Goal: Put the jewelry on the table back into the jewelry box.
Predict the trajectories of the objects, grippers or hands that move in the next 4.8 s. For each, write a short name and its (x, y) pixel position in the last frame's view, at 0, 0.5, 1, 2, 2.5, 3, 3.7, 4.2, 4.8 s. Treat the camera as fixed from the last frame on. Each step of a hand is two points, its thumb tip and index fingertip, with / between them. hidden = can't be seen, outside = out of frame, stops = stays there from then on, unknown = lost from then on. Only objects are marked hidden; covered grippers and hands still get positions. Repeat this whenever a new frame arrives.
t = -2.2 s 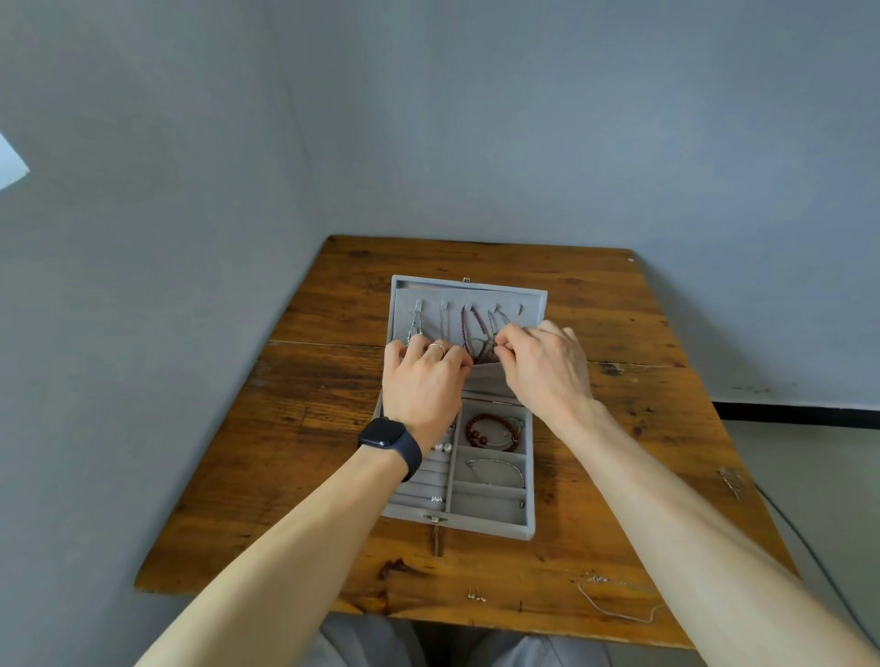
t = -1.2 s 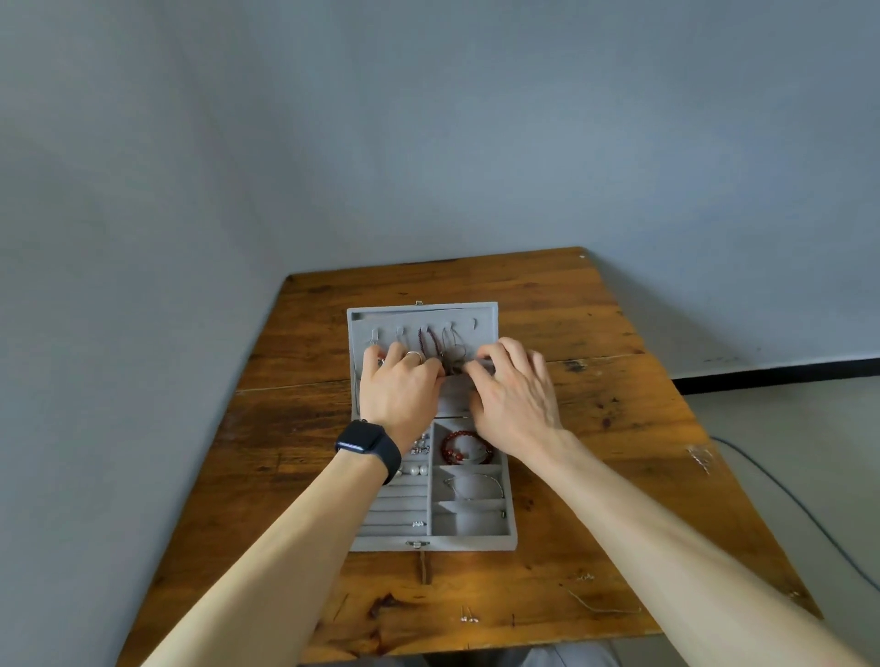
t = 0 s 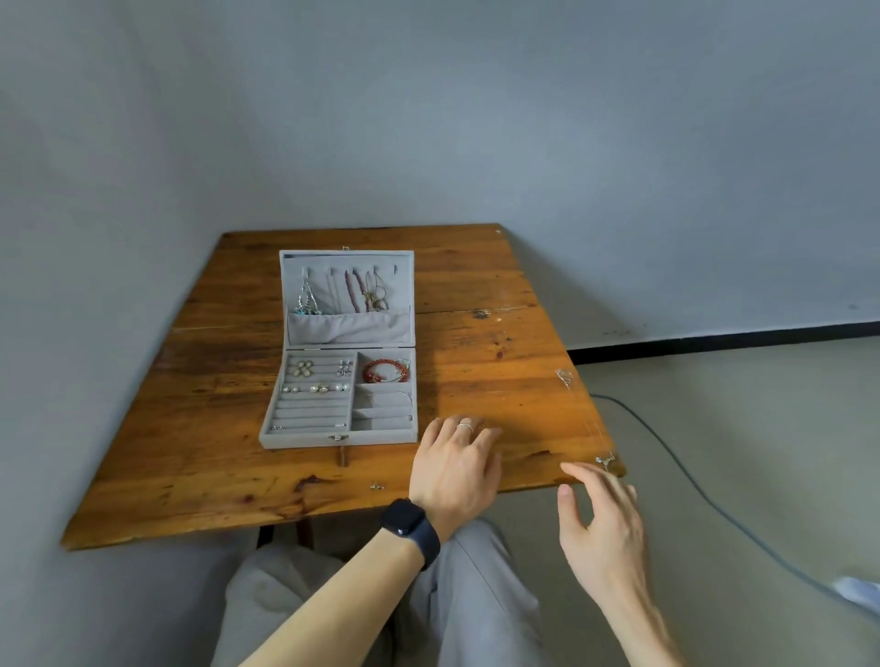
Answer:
thin pendant necklace: (584, 417) (585, 419) (594, 422) (572, 433) (522, 361) (504, 300) (496, 290) stops
left hand: (495, 455)/(495, 434) (542, 457)/(527, 411) (542, 456)/(526, 409) (550, 456)/(548, 465) (481, 350)/(472, 364) (461, 285)/(455, 291) (459, 286)/(456, 283) (487, 353)/(485, 328) (448, 517)/(452, 472)
right hand: (569, 488)/(566, 467) (615, 459)/(614, 477) (619, 467)/(617, 473) (591, 412)/(586, 425) (577, 354)/(573, 356) (537, 281)/(538, 280) (545, 288)/(542, 279) (533, 349)/(527, 334) (502, 501)/(506, 466)

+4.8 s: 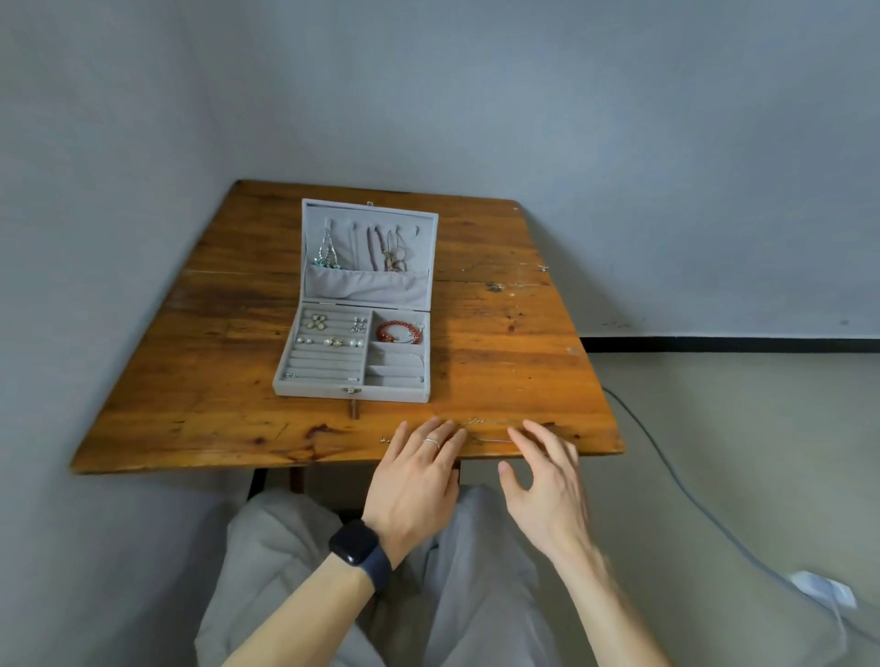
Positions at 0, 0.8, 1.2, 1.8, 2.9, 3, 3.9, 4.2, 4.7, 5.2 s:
thin silver bracelet: (485, 435) (505, 446) (521, 400) (533, 276) (530, 289) (532, 289) (522, 289) stops
small silver earring: (388, 440) (388, 440) (388, 440) (388, 440) (388, 440) (388, 440) (388, 440) (388, 440) (413, 441) (427, 451)
left hand: (452, 477)/(459, 434) (483, 452)/(475, 452) (493, 386)/(498, 380) (509, 299)/(502, 270) (517, 296)/(517, 275) (517, 297)/(517, 273) (363, 437)/(363, 410) (357, 459)/(356, 435) (359, 461)/(357, 439) (373, 445)/(370, 442)
right hand: (504, 466)/(511, 433) (533, 442)/(533, 445) (560, 399)/(550, 404) (578, 253)/(566, 260) (554, 282)/(553, 283) (557, 282)/(556, 281) (449, 449)/(443, 429) (408, 451)/(406, 436) (419, 443)/(416, 445) (431, 457)/(428, 455)

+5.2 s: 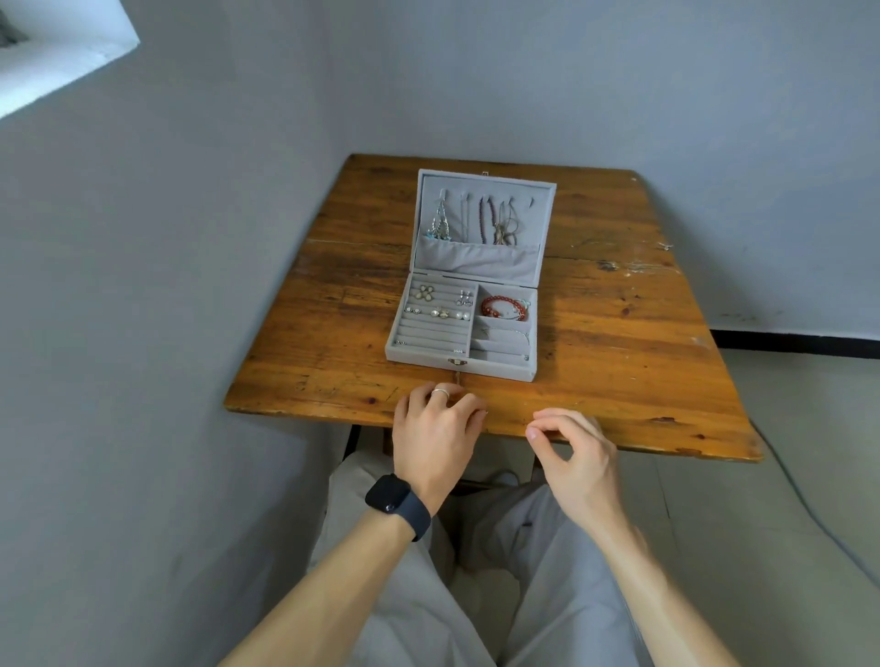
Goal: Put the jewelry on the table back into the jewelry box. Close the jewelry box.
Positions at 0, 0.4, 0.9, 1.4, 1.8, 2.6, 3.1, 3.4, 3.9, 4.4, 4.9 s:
gray jewelry box: (473, 278) (473, 278) (473, 278) (473, 278) (473, 278) (473, 278) (473, 278) (473, 278) (472, 276) (468, 285) (475, 315)
small silver earring: (531, 428) (576, 390) (691, 306) (673, 284) stops
small silver earring: (483, 411) (546, 356) (651, 289) (666, 282) stops
left hand: (476, 415)/(473, 412) (540, 360)/(535, 358) (655, 287)/(646, 291) (664, 276)/(656, 280) (654, 286)/(645, 289) (605, 350)/(607, 317) (430, 296)/(427, 279) (413, 230)/(403, 221) (429, 198)/(421, 174) (406, 218)/(407, 193) (396, 286)/(394, 280)
right hand: (534, 435)/(531, 432) (576, 399)/(570, 396) (692, 311)/(689, 311) (676, 285)/(676, 285) (675, 289)/(675, 286) (634, 367)/(632, 353) (538, 339)/(544, 328) (531, 336)/(540, 327) (531, 338)/(539, 331) (537, 340)/(541, 331) (560, 325)/(552, 331)

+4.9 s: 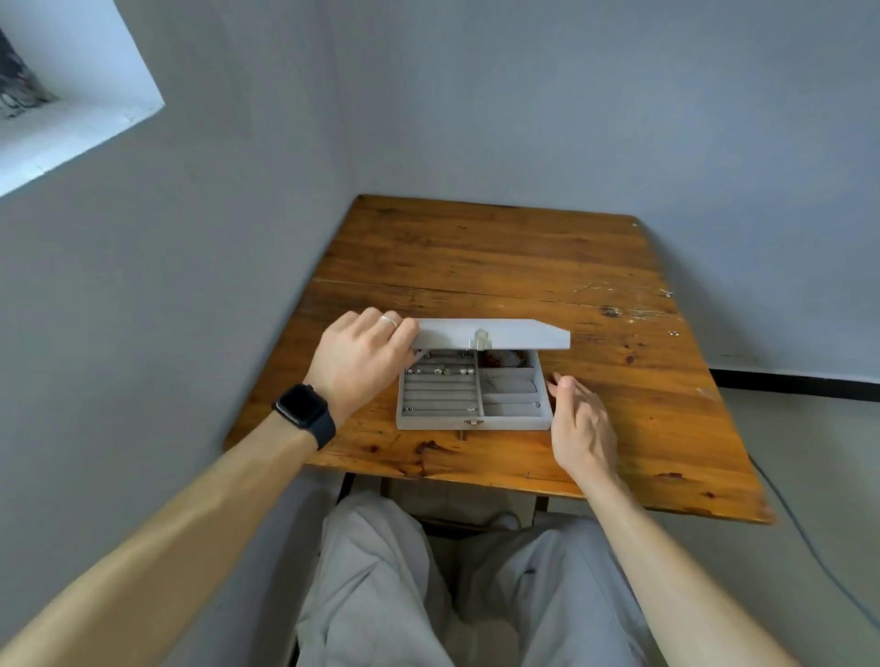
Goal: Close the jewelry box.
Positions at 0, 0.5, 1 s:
left hand: (402, 339)/(400, 332) (396, 396)/(419, 376) (434, 403)/(425, 366)
right hand: (566, 378)/(556, 381) (556, 385)/(548, 383) (468, 407)/(549, 383)

